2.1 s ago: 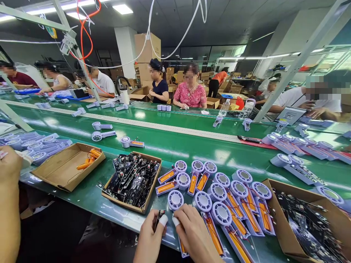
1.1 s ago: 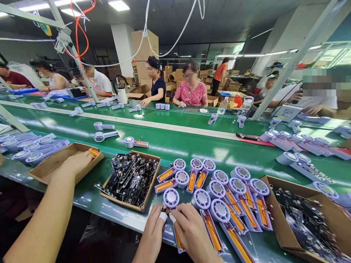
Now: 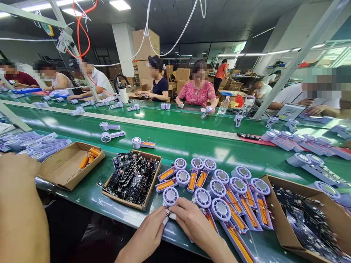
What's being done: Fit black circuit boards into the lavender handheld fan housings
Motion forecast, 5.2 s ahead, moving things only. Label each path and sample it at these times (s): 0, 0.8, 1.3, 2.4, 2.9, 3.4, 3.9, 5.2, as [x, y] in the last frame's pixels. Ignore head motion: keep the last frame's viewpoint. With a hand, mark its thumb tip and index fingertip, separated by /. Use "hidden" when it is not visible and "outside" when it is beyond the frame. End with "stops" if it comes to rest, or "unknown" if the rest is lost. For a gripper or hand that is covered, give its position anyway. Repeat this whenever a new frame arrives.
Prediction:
lavender fan housing with orange battery: [172, 205] [172, 205] [176, 211] [173, 210] [173, 207] [173, 210] [175, 214] [171, 212]
black circuit board: [167, 214] [165, 214] [161, 218] [161, 220] [160, 225] [157, 222] [160, 220] [159, 223]
left hand: [163, 221]/[175, 217] [165, 218]/[171, 209] [164, 217]/[165, 206] [167, 215]/[166, 208] [167, 221]/[168, 212] [164, 218]/[171, 213] [161, 220]/[167, 207] [160, 224]/[164, 212]
right hand: [177, 214]/[169, 215] [197, 214]/[191, 203] [182, 204]/[176, 202] [176, 213]/[170, 214] [176, 214]/[170, 215] [174, 214]/[167, 217] [187, 222]/[178, 216] [173, 211]/[168, 212]

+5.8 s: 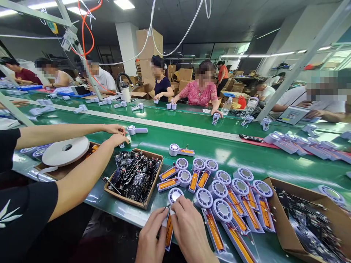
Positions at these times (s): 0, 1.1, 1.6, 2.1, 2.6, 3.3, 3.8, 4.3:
lavender fan housing with orange battery: [173, 206] [175, 214] [172, 213] [169, 211] [170, 212] [174, 210] [173, 207] [174, 207]
black circuit board: [163, 221] [190, 233] [190, 228] [188, 215] [179, 227] [180, 221] [183, 218] [185, 226]
left hand: [163, 223]/[170, 211] [169, 216]/[171, 209] [175, 211]/[175, 205] [171, 203]/[168, 198] [167, 204]/[170, 202] [172, 212]/[169, 199] [174, 208]/[172, 197] [99, 147]/[110, 146]
right hand: [178, 212]/[172, 216] [178, 213]/[177, 212] [182, 219]/[182, 206] [187, 212]/[183, 213] [174, 225]/[179, 242] [176, 222]/[180, 234] [184, 225]/[181, 209] [184, 230]/[181, 212]

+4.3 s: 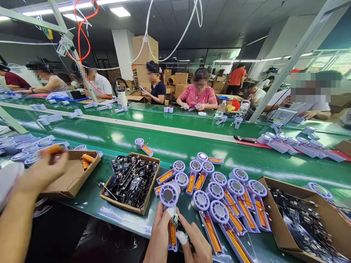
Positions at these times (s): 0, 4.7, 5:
black circuit board: [183, 231] [168, 224] [168, 224]
lavender fan housing with orange battery: [205, 217] [204, 236] [205, 237]
left hand: [94, 152]/[106, 151] [188, 251]/[191, 230] [198, 253]/[200, 240]
right hand: [181, 235]/[178, 217] [212, 240]/[204, 239] [209, 241]/[203, 243]

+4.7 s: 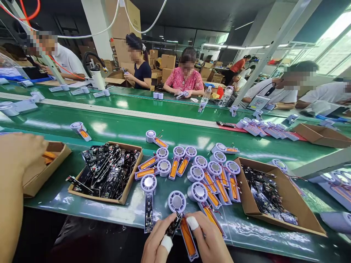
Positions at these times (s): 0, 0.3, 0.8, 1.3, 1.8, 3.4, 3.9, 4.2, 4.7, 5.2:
lavender fan housing with orange battery: [182, 219] [182, 219] [181, 219] [179, 222] [179, 224] [179, 224] [179, 213] [179, 212] [180, 208] [180, 206]
black circuit board: [173, 226] [173, 231] [167, 228] [162, 225] [164, 232] [158, 228] [159, 218] [159, 216] [167, 218] [170, 216]
left hand: [167, 234]/[171, 214] [177, 234]/[179, 221] [180, 225]/[182, 226] [175, 219]/[177, 218] [178, 227]/[181, 224] [171, 219]/[174, 221] [174, 211]/[176, 209] [170, 213]/[173, 211] [169, 222]/[173, 214] [166, 227]/[169, 214]
right hand: [190, 221]/[182, 221] [186, 222]/[181, 225] [185, 225]/[180, 228] [185, 224]/[178, 222] [188, 223]/[184, 225] [194, 227]/[192, 222] [180, 219]/[171, 211] [179, 216]/[172, 217] [181, 217]/[173, 218] [180, 217]/[176, 225]

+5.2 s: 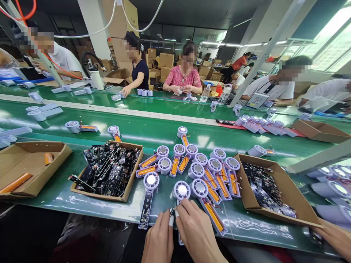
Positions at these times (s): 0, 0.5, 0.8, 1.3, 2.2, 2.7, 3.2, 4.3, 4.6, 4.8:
black circuit board: [172, 212] [174, 213] [175, 213] [168, 213] [170, 212] [168, 215] [167, 219] [170, 214] stops
left hand: [167, 223]/[171, 210] [171, 221]/[181, 213] [172, 219]/[180, 224] [169, 216]/[174, 216] [170, 214]/[177, 207] [172, 209]/[175, 216] [169, 218]/[173, 206] [166, 217]/[173, 204] [167, 218]/[173, 202] [164, 221]/[179, 204]
right hand: [181, 213]/[177, 220] [184, 210]/[177, 213] [181, 209]/[174, 215] [192, 209]/[191, 199] [181, 209]/[176, 213] [180, 214]/[173, 214] [182, 209]/[175, 209] [194, 212]/[186, 209] [189, 215]/[182, 213] [191, 207]/[184, 205]

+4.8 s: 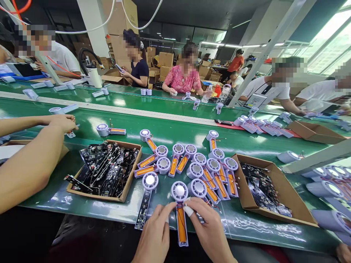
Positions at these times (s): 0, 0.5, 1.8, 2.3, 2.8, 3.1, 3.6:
black circuit board: [167, 214] [166, 213] [169, 216] [173, 212] [183, 221] [189, 228] [196, 237]
left hand: [163, 222]/[177, 204] [163, 218]/[168, 202] [165, 218]/[175, 208] [169, 216]/[178, 208] [171, 212]/[177, 202] [175, 215]/[178, 205] [180, 210]/[183, 202]
right hand: [190, 208]/[183, 205] [182, 210]/[176, 215] [182, 208]/[177, 211] [180, 208]/[175, 205] [182, 204]/[175, 202] [189, 210]/[184, 205] [192, 219]/[189, 216]

